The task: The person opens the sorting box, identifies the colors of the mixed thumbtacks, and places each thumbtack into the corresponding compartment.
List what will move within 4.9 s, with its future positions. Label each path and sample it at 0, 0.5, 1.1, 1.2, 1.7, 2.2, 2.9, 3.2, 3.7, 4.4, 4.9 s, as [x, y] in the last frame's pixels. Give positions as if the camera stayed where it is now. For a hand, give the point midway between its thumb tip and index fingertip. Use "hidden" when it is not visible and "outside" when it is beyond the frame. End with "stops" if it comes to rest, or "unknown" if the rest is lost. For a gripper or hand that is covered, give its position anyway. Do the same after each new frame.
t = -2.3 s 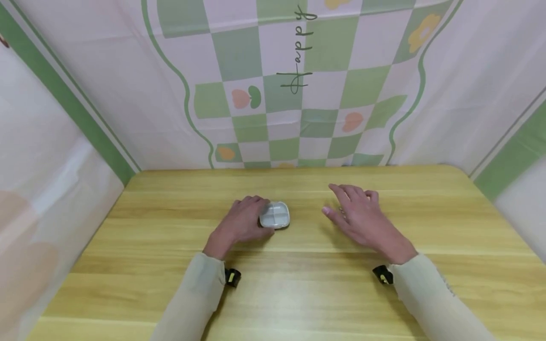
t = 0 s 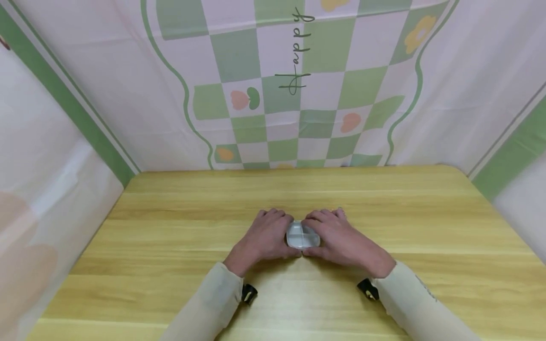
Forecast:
right hand: [314, 238] [313, 237] [315, 231] [315, 231] [314, 228] [316, 220] [317, 217] [319, 216] [321, 215] [326, 214] [327, 212]

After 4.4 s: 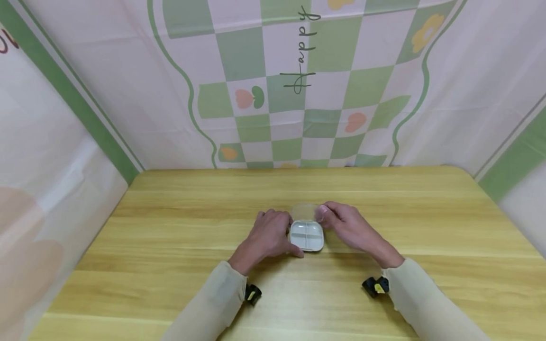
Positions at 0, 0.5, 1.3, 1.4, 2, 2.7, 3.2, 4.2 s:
left hand: [309, 244] [310, 244] [311, 237] stops
right hand: [330, 214] [331, 212] [329, 208] [331, 206] [343, 197] [350, 220] stops

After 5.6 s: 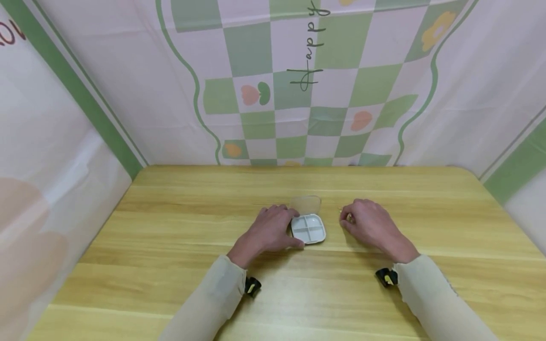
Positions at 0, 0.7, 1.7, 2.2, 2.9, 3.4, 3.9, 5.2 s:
dark-rimmed metallic thumbtack: [341, 221] [332, 220] [317, 229] [316, 234] stops
right hand: [353, 223] [343, 220] [331, 231] [328, 234] [329, 233] [335, 228] [342, 223] [364, 220]

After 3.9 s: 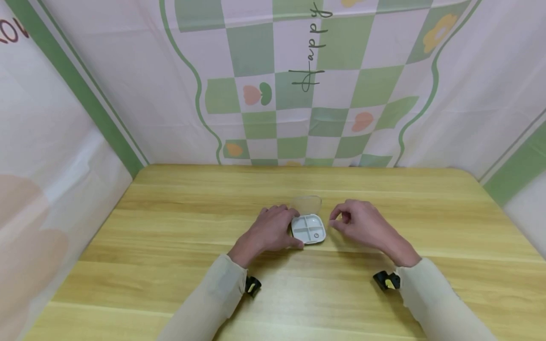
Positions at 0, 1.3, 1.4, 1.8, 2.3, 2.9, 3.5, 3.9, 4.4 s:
yellow-green thumbtack: hidden [351, 218] [351, 218] [352, 220] [352, 220] [349, 219] [344, 215] [339, 216] [330, 218]
right hand: [342, 223] [364, 220] [364, 221] [364, 222] [363, 223] [361, 220] [355, 218] [351, 218] [341, 221]

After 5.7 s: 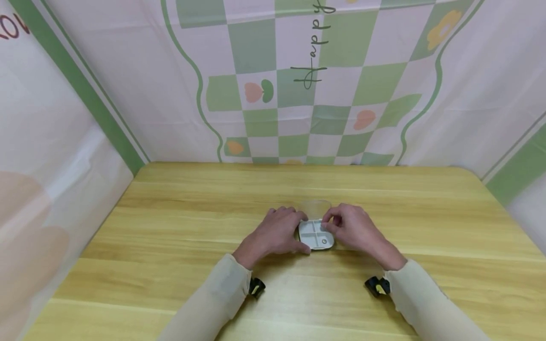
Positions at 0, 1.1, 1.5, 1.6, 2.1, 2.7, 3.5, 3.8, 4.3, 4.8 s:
right hand: [335, 225] [337, 225] [342, 222] [343, 221] [351, 214] [356, 212] [355, 217] stops

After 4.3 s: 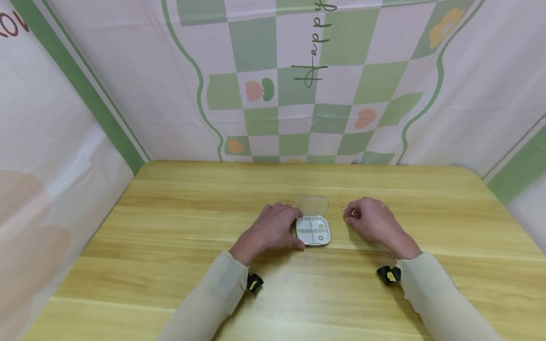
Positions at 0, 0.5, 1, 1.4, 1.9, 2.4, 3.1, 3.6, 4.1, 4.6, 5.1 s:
pink thumbtack: [344, 217] [343, 217] [335, 216] [326, 221] [314, 229] [308, 235] [308, 236] stops
right hand: [356, 219] [355, 218] [347, 218] [339, 223] [327, 233] [321, 236] [321, 237] [320, 237] [323, 234] [330, 227] [336, 221]

